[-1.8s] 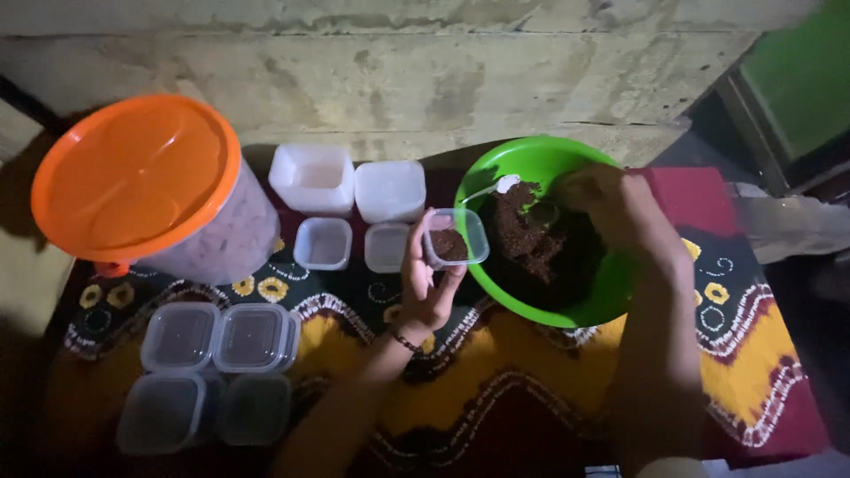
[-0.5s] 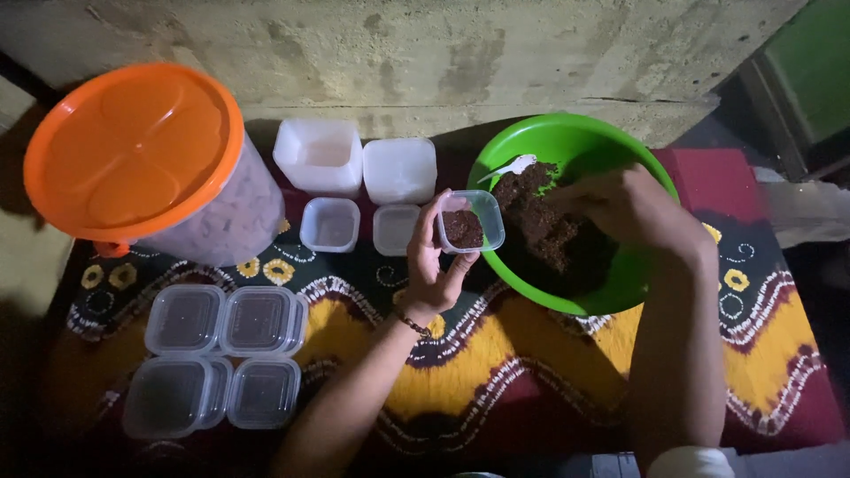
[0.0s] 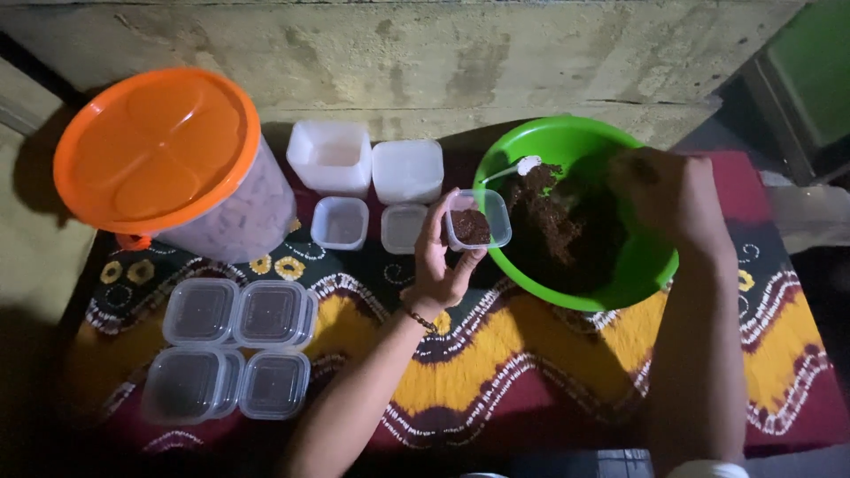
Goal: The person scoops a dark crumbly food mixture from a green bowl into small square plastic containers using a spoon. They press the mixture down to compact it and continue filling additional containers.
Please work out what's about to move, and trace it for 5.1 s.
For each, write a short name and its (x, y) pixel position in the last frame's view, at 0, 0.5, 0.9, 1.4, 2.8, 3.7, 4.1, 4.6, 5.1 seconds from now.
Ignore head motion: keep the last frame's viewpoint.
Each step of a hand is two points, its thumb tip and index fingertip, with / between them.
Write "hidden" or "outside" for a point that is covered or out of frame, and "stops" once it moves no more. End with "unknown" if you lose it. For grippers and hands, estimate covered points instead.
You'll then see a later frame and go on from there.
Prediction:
small clear square plastic container: (477, 220) (477, 225) (476, 227) (479, 228) (483, 232) (496, 232) (500, 234) (511, 240) (513, 242)
long metal spoon: hidden (617, 196) (582, 226) (579, 252) (571, 234) (599, 226) (621, 222) (614, 213) (573, 231)
left hand: (478, 249)/(453, 193) (481, 252)/(456, 196) (483, 252)/(456, 197) (488, 254)/(459, 199) (486, 260)/(464, 202) (503, 257)/(471, 203) (511, 257)/(472, 208) (522, 269)/(490, 217) (522, 268)/(485, 216)
right hand: (620, 167)/(613, 174) (653, 207)/(655, 206) (611, 258)/(618, 255) (583, 266)/(575, 248) (585, 227)/(583, 241) (645, 208)/(626, 216) (672, 205)/(652, 215) (661, 197)/(644, 207) (598, 226)/(579, 234)

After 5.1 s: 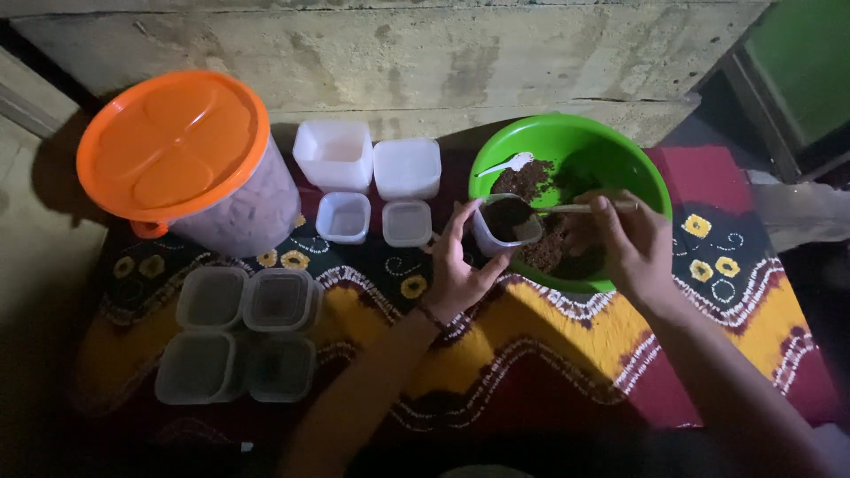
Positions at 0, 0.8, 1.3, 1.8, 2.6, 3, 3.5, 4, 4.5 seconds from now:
long metal spoon: (560, 208) (574, 220) (556, 233) (549, 240) (548, 247) (541, 242) stops
left hand: (515, 249)/(479, 201) (515, 260)/(478, 201) (512, 244)/(480, 204) (513, 254)/(476, 208) (518, 265)/(478, 207) (520, 251)/(475, 202) (517, 252)/(474, 204) (505, 255)/(468, 204) (498, 256)/(481, 207)
right hand: (583, 202)/(567, 212) (609, 224)/(592, 222) (592, 222)/(580, 224) (593, 236)/(582, 241) (570, 246)/(567, 253) (561, 251)/(558, 254) (559, 251)/(551, 256) (571, 242)/(561, 250) (579, 234)/(563, 240)

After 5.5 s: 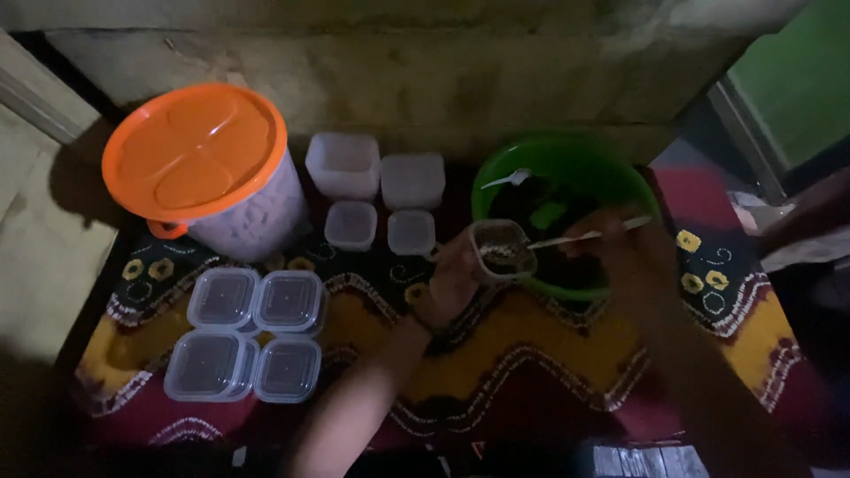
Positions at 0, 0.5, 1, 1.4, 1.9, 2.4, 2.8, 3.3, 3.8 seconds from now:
small clear square plastic container: (502, 251) (496, 251) (496, 249) (514, 265) (512, 257) (510, 240) (507, 242) (499, 241) (496, 241)
long metal spoon: (558, 240) (544, 246) (543, 239) (552, 236) (562, 234) (555, 242) (550, 245) (535, 259) (525, 256)
left hand: (486, 240)/(519, 214) (466, 233)/(515, 225) (468, 240)/(475, 244) (481, 256)/(506, 230) (481, 250)/(510, 233) (508, 267)/(497, 215) (513, 277)/(489, 231) (522, 269)/(469, 233) (518, 265)/(470, 230)
right hand: (613, 224)/(586, 239) (578, 220)/(570, 231) (583, 219)/(576, 227) (574, 199)/(573, 209) (606, 203)/(600, 212) (591, 227)/(587, 229) (592, 225)/(581, 240) (559, 261)/(557, 268) (546, 265)/(546, 274)

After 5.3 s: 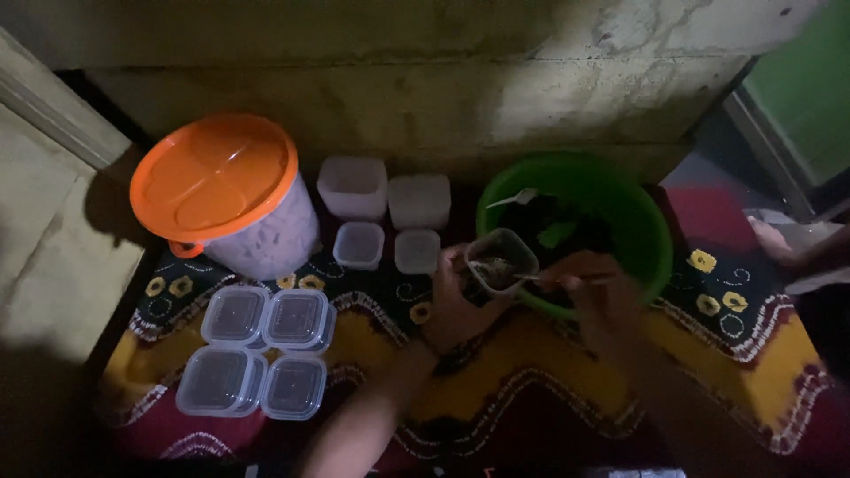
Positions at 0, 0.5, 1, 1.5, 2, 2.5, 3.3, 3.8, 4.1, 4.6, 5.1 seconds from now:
long metal spoon: (535, 278) (551, 274) (609, 249) (610, 252) (611, 255) (588, 267) (609, 241) (614, 245) (614, 244) (609, 253) (617, 249)
right hand: (564, 272)/(553, 275) (583, 269)/(572, 265) (647, 238)/(644, 242) (643, 252)/(637, 247) (632, 265)/(616, 252) (604, 248)/(603, 251) (625, 218)/(630, 226) (627, 221)/(642, 220) (633, 222)/(639, 221) (621, 229)/(623, 240) (632, 225)/(638, 235)

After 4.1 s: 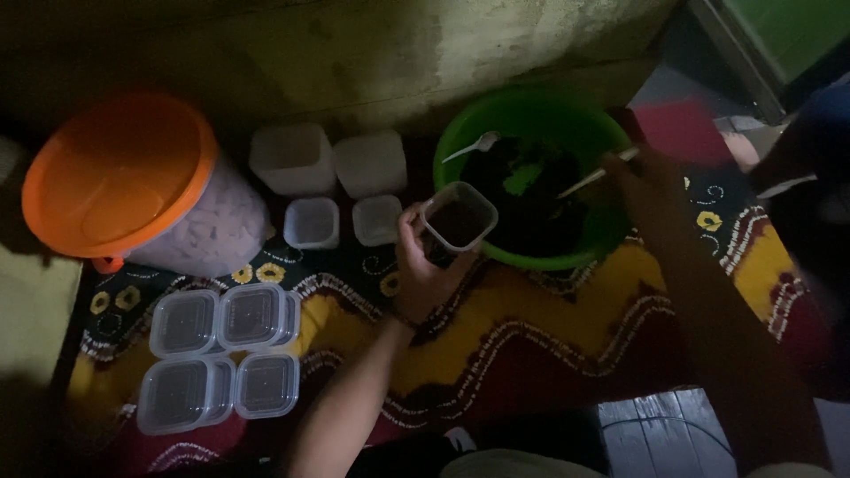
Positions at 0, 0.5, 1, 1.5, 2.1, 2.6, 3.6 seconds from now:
small clear square plastic container: (458, 218) (458, 218) (458, 218) (462, 219) (465, 222) (466, 224) (470, 233)
long metal spoon: (582, 183) (578, 193) (586, 188) (589, 170) (526, 184) (511, 219) (529, 209)
left hand: (479, 244)/(427, 204) (480, 245)/(428, 204) (481, 242)/(433, 200) (477, 247)/(441, 198) (484, 249)/(439, 205) (483, 252)/(443, 205) (479, 269)/(443, 216)
right hand: (599, 156)/(606, 154) (589, 165)/(592, 176) (599, 160)/(607, 169) (636, 137)/(631, 141) (562, 129)/(559, 135) (554, 232)/(543, 227) (612, 198)/(604, 205)

